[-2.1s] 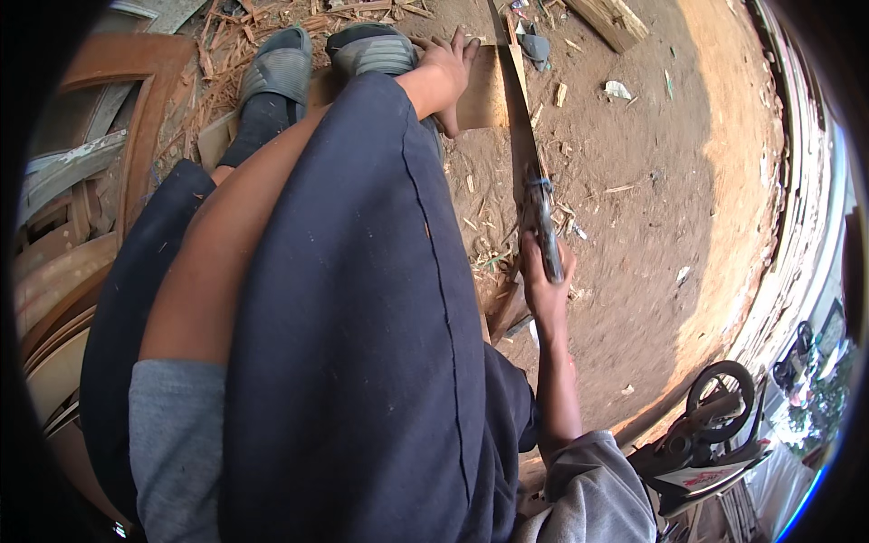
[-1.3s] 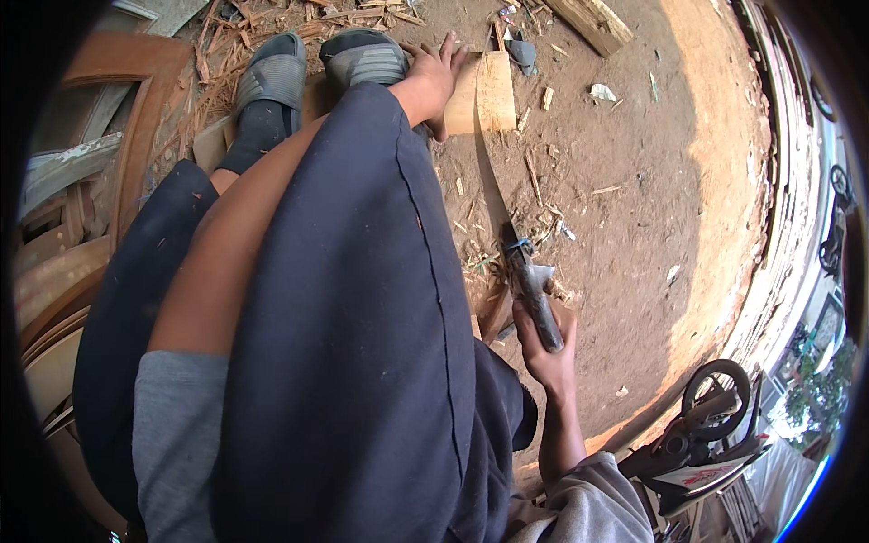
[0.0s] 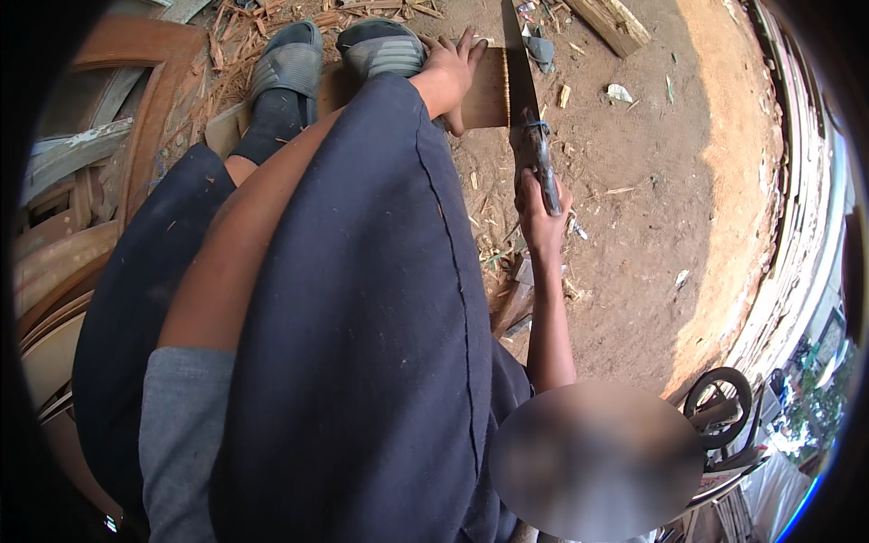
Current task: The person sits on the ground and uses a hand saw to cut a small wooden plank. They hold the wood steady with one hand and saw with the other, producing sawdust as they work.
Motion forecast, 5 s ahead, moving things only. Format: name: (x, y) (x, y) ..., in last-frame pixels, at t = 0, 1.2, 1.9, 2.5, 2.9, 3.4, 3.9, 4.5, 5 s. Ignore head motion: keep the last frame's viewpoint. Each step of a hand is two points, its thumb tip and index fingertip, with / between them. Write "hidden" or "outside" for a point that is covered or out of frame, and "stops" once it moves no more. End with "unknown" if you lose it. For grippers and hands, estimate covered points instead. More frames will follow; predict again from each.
hand saw: (527, 103) (529, 145) (529, 149) (525, 186) (534, 112) (530, 130) (526, 183) (523, 196) (524, 159)
left hand: (448, 127)/(477, 42) (449, 128)/(482, 45) (452, 129)/(484, 45) (450, 130)/(484, 47) (451, 130)/(484, 46) (452, 129)/(484, 45) (444, 139)/(492, 82) (446, 131)/(482, 81) (445, 133)/(482, 83)
right hand: (524, 176)/(523, 192) (525, 219)/(523, 231) (525, 225)/(522, 238) (519, 262)/(520, 269) (531, 185)/(529, 199) (527, 204)/(525, 214) (521, 262)/(523, 270) (516, 276)/(516, 278) (520, 234)/(520, 247)

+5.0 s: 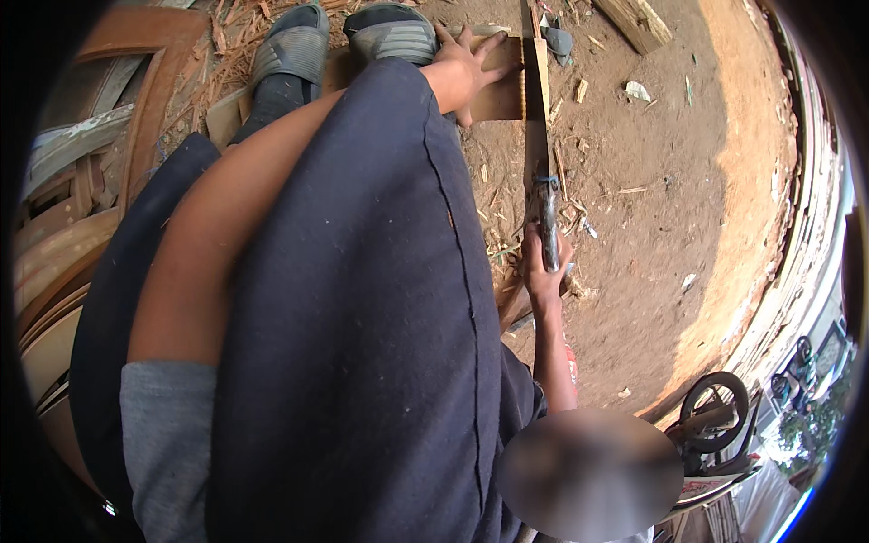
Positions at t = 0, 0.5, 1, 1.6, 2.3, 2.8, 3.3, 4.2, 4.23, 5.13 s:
hand saw: (538, 152) (543, 108) (539, 166) (538, 185) (538, 170) (540, 187) (544, 141) (540, 193) (540, 185) (546, 111)
left hand: (457, 121)/(497, 70) (457, 117)/(495, 66) (460, 123)/(504, 67) (463, 122)/(511, 67) (459, 123)/(504, 66) (459, 120)/(496, 38) unknown
right hand: (530, 229)/(530, 242) (540, 183)/(535, 194) (531, 243)/(529, 253) (529, 263)/(529, 269) (529, 249)/(528, 262) (532, 265)/(533, 277) (539, 216)/(537, 226) (533, 272)/(530, 280) (534, 260)/(531, 269) (535, 191)/(532, 206)

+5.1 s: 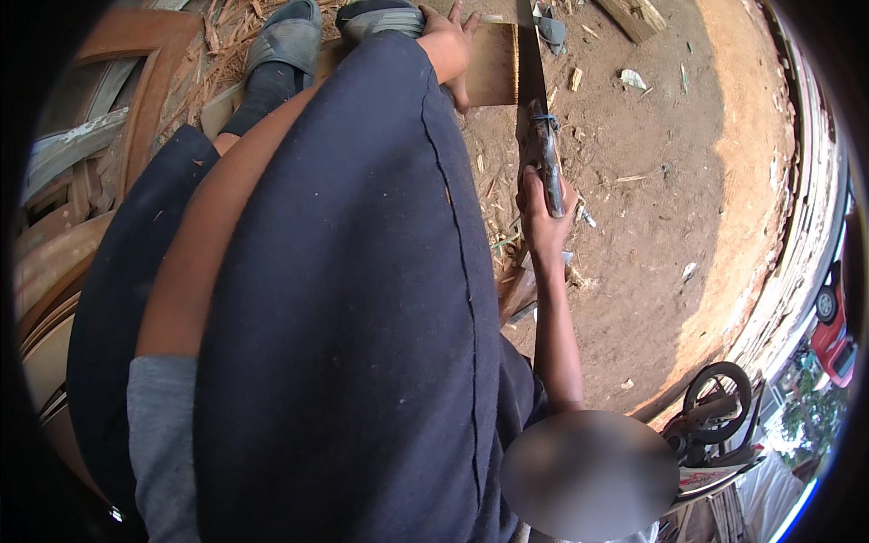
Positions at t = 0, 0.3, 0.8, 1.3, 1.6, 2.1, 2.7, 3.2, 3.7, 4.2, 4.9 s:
hand saw: (535, 98) (537, 179) (523, 146) (551, 122) (553, 127) (552, 138) (537, 136) (541, 105) (563, 112) (537, 103) (546, 107)
light brown wooden plank: hidden hidden (383, 75) (383, 71) (378, 79) (377, 79) (376, 79) (366, 68) (369, 33) (372, 61) (376, 60)
right hand: (528, 180)/(525, 194) (533, 262)/(531, 273) (517, 228)/(516, 234) (548, 204)/(545, 215) (558, 199)/(556, 211) (557, 219)/(554, 239) (540, 218)/(540, 233) (536, 182)/(532, 198) (555, 197)/(547, 212) (533, 175)/(529, 185) (552, 195)/(547, 215)

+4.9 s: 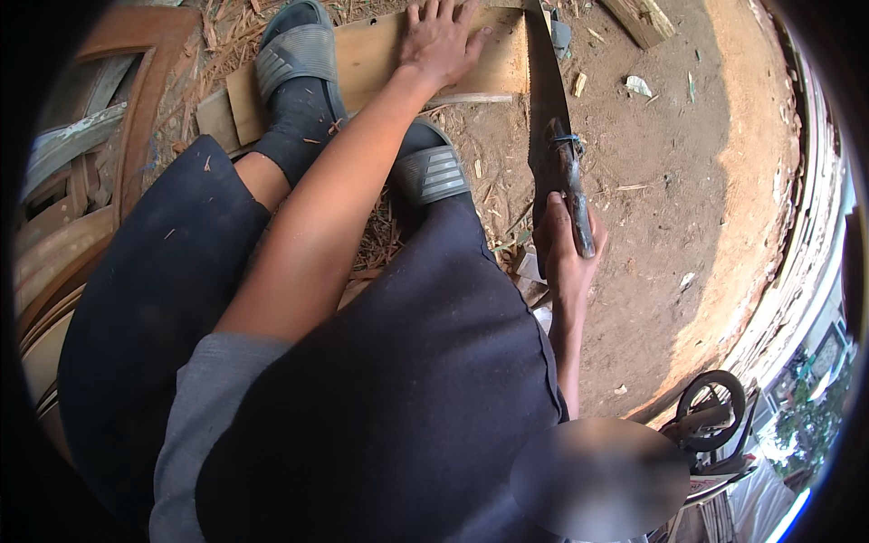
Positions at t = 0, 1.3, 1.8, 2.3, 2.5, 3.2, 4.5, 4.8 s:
hand saw: (551, 117) (555, 138) (534, 145) (549, 129) (546, 63) (555, 128) (545, 85) (547, 92)
light brown wooden plank: (380, 60) (371, 80) (358, 91) (364, 91) (360, 86) (364, 90) (147, 109) (147, 109)
left hand: (486, 35)/(467, 5) (488, 88)/(485, 11) (476, 94)/(483, 4) (477, 94)/(483, 4) (471, 91)/(480, 2) (474, 94)/(479, 2) outside outside
right hand: (553, 207)/(547, 227) (549, 222)/(545, 239) (536, 219)/(532, 234) (545, 196)/(543, 211) (540, 139)/(539, 155) (546, 197)/(540, 205) (543, 176)/(543, 199) (539, 173)/(540, 199)

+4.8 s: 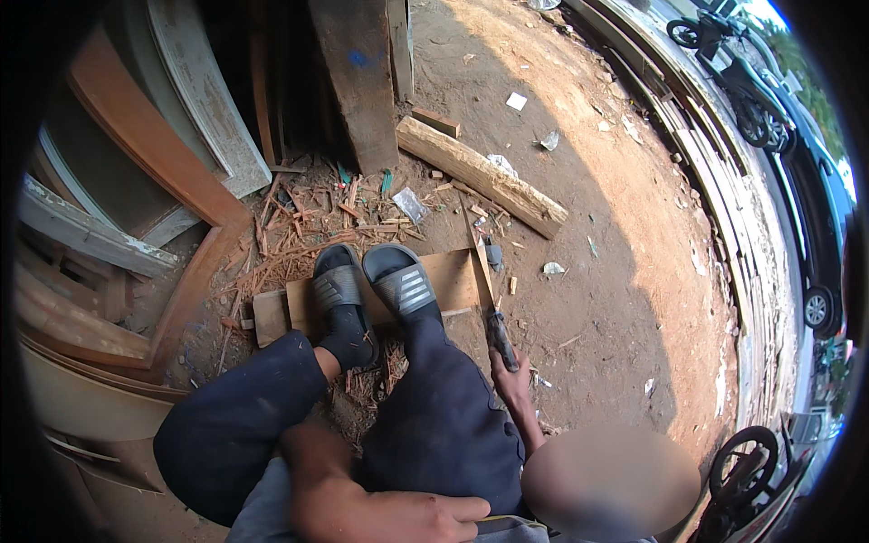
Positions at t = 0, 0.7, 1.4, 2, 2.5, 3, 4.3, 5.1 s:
hand saw: (487, 299) (488, 301) (499, 320) (494, 330) (486, 295) (484, 283) (482, 285) (489, 305)
left hand: outside (430, 321)/(446, 370) (453, 315)/(452, 250) unknown
right hand: (493, 350)/(497, 366) (489, 352)/(492, 364) (509, 370)/(509, 385) (502, 384)/(503, 393) (493, 349)/(494, 362) (493, 341)/(494, 353) (488, 337)/(490, 349) (497, 362)/(499, 374)

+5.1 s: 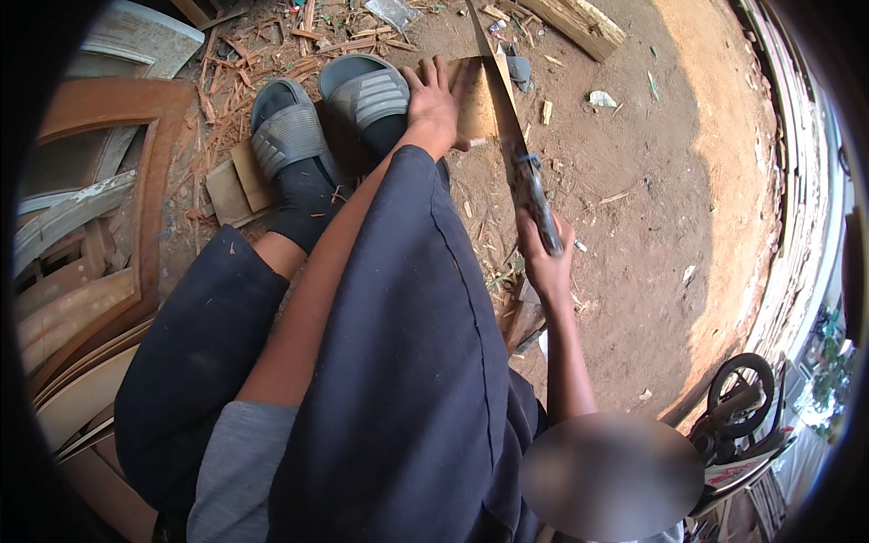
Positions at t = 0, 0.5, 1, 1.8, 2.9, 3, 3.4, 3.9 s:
hand saw: (513, 140) (506, 129) (511, 151) (515, 138) (524, 177) (530, 195) (521, 186) (526, 197)
right hand: (523, 225)/(524, 241) (512, 215)/(513, 228) (517, 236)/(518, 247) (523, 231)/(523, 246) (530, 262)/(528, 274) (535, 279)/(532, 290) (528, 271)/(531, 287) (527, 281)/(527, 288)

